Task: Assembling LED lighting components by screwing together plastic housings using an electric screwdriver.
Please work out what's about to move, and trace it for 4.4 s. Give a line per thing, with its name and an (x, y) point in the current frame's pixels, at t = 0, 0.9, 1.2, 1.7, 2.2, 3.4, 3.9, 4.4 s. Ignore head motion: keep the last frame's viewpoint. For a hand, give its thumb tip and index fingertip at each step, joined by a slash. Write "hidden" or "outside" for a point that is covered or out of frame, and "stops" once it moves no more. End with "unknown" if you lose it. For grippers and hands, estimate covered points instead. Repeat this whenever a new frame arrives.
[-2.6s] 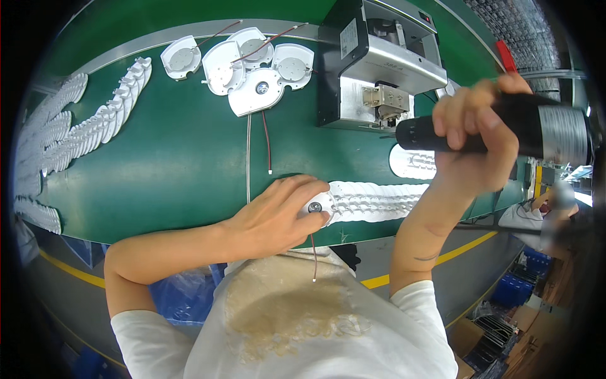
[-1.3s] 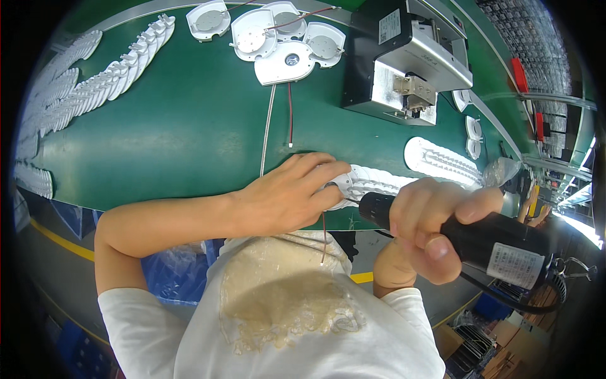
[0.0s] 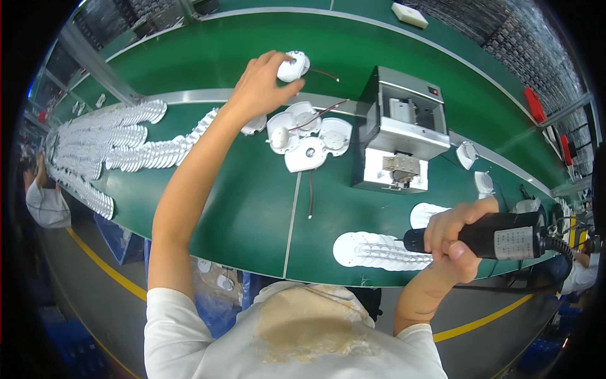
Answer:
black electric screwdriver: (478, 237) (490, 243) (491, 255) (489, 251) (487, 249) (488, 176) (469, 142) (436, 249)
white wired LED housing: (294, 66) (487, 119) stops
white wired LED housing: (282, 133) (282, 223) (296, 228) (339, 257) (348, 251) stops
left hand: (298, 91)/(288, 68) (283, 258)/(273, 232) (287, 257)/(288, 241) (326, 275)/(344, 264) (338, 270)/(355, 262) (343, 269)/(350, 264) (339, 271)/(354, 262) (345, 268)/(354, 262)
right hand: (456, 248)/(474, 213) (476, 249)/(496, 216) (483, 257)/(500, 228) (477, 259)/(503, 224) (469, 263)/(497, 229) (483, 170)/(497, 128) (453, 137)/(460, 106) (408, 257)/(437, 222)

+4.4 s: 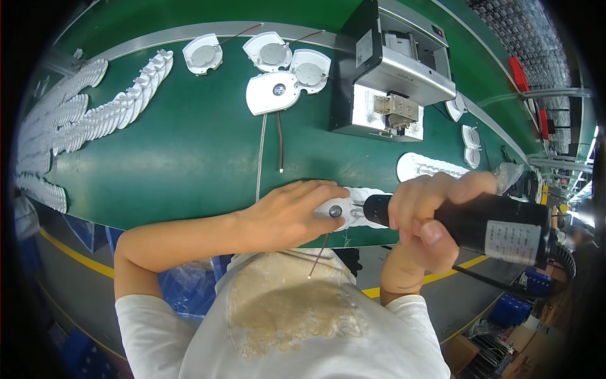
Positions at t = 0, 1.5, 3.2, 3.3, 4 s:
black electric screwdriver: (459, 222) (482, 219) (479, 250) (481, 252) (488, 243)
white wired LED housing: (332, 210) (335, 210) outside stops
white wired LED housing: (203, 54) (203, 54) (216, 44) (215, 49) (212, 162)
left hand: (326, 228)/(337, 221) (328, 226)/(337, 219) (215, 72)/(229, 35) (218, 69)/(232, 30) (216, 184)/(209, 158)
right hand: (423, 229)/(460, 188) (468, 220)/(504, 178) (449, 259)/(475, 227) (449, 258)/(476, 227) (455, 255)/(486, 227)

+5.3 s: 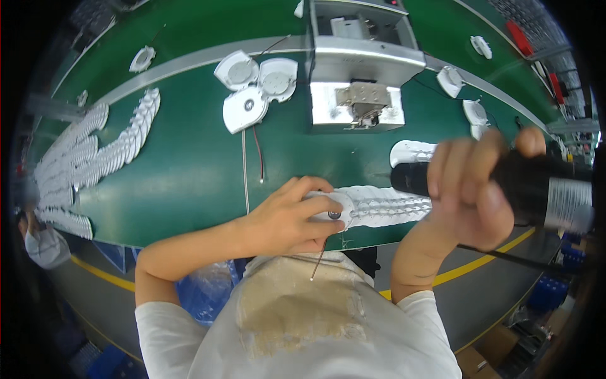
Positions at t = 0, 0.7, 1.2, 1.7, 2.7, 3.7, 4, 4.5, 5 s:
black electric screwdriver: (497, 187) (454, 52) (435, 214) (441, 198) (432, 244) (490, 224) (479, 228) (487, 215) (477, 203)
white wired LED housing: (329, 211) (324, 212) (323, 210) (323, 210) (321, 210) (236, 86) outside outside outside
white wired LED housing: (142, 60) (142, 60) (142, 60) (142, 60) (142, 60) (142, 60) (142, 60) (142, 60) outside
left hand: (317, 239)/(340, 226) (320, 240)/(339, 226) (321, 243)/(343, 228) (325, 240)/(343, 227) (324, 241)/(342, 226) (248, 100)/(254, 71) (263, 21)/(262, 6) (238, 18)/outside (268, 21)/outside
right hand: (484, 205)/(529, 121) (411, 50)/(420, 4) (382, 222)/(424, 172) (396, 202)/(426, 152) (394, 247)/(435, 205) (455, 248)/(487, 191) (445, 247)/(469, 201) (451, 236)/(472, 190) (442, 214)/(464, 174)

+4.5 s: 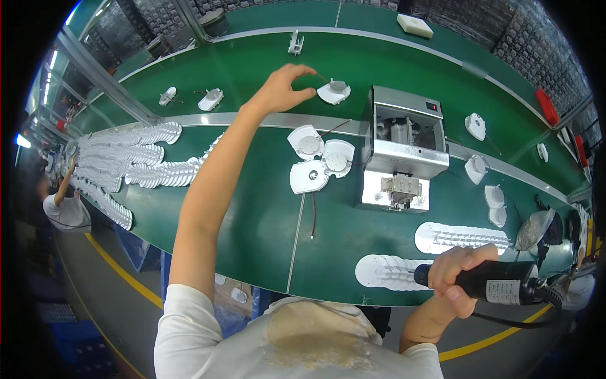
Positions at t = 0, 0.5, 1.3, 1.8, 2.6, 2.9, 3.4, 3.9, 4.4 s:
black electric screwdriver: (478, 281) (473, 273) (463, 256) (489, 274) (493, 275) (487, 269) (501, 280) (498, 277) (493, 278)
white wired LED housing: (333, 91) (334, 87) (328, 111) (322, 133) stops
white wired LED housing: (210, 99) (210, 99) (324, 106) (339, 124) stops
white wired LED housing: (168, 96) (168, 96) (168, 96) (168, 96) (203, 87) (227, 79) (280, 243) (345, 271) (358, 272)
left hand: (313, 93)/(313, 73) (335, 99)/(339, 74) (304, 113)/(318, 93) (231, 69)/(232, 54) (201, 91)/(198, 80) (214, 87)/(216, 72) (272, 261)/(271, 244) (336, 289)/(358, 279) (350, 291)/(371, 284)
right hand: (448, 296)/(469, 262) (444, 280)/(466, 251) (423, 264)/(441, 231) (460, 276)/(484, 246) (511, 276)/(507, 222) (500, 245)/(501, 228) (525, 300)/(520, 238) (528, 287)/(505, 236) (511, 297)/(495, 236)

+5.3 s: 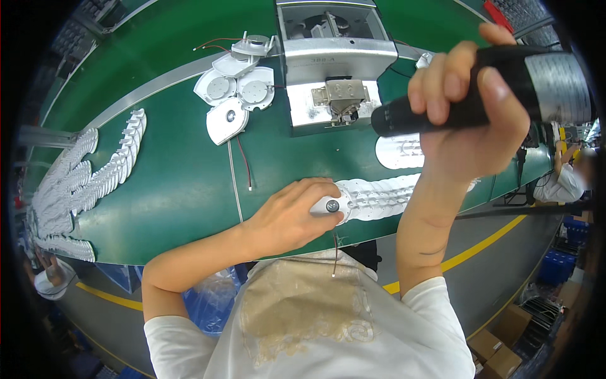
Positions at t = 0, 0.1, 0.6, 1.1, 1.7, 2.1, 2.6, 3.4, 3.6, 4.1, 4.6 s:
black electric screwdriver: (483, 97) (474, 69) (411, 30) (424, 194) (408, 196) (462, 68) (424, 67) (439, 238) (418, 218) (439, 213) (481, 187)
left hand: (331, 223)/(335, 216) (324, 220)/(331, 215) (327, 224)/(333, 216) (328, 227)/(335, 216) (332, 225)/(340, 216) (326, 227)/(333, 217) (327, 226)/(332, 216) (325, 226)/(333, 217) (318, 225)/(326, 215) (327, 223)/(337, 210) (323, 225)/(333, 211)
right hand: (507, 92)/(479, 14) (483, 41)/outside (446, 42)/outside (411, 206)/(430, 148) (373, 216)/(400, 170) (480, 46)/outside (415, 56)/outside (372, 246)/(397, 210) (350, 229)/(361, 208) (365, 237)/(381, 188) (436, 226)/(444, 139)

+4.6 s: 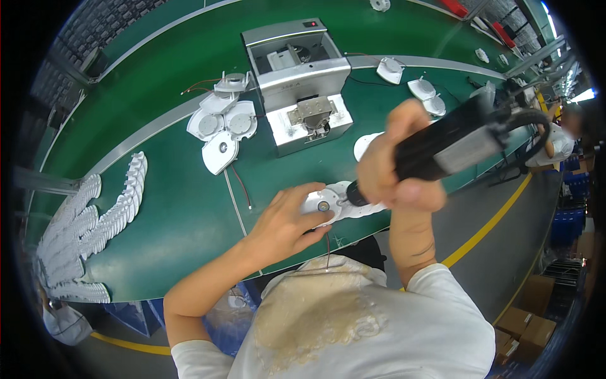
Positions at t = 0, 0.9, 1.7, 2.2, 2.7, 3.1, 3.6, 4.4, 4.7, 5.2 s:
black electric screwdriver: (436, 150) (438, 105) (451, 123) (446, 124) (449, 120) (445, 127) (436, 121) (355, 45) (366, 55) (354, 54)
white wired LED housing: (232, 83) (232, 83) (173, 175) (197, 223) (326, 206) (332, 205) (332, 204) (326, 207) stops
white wired LED housing: (321, 206) (165, 67) (170, 61) (170, 61) (170, 61) (170, 61) (170, 61) (170, 61) hidden hidden
left hand: (322, 231)/(328, 216) (178, 70)/(169, 61) (178, 172)/(168, 149) (209, 243)/(199, 225) (324, 228)/(336, 218) (326, 228)/(343, 217) (334, 226)/(344, 215) (328, 232)/(335, 221) stops
right hand: (406, 193)/(394, 121) (405, 117)/(409, 77) (433, 130)/(432, 89) (433, 131)/(428, 85) (432, 133)/(427, 78) (439, 144)/(433, 83) (439, 140)/(428, 74) (338, 43)/(324, 8) (364, 46)/(338, 1) (342, 58)/(324, 16)

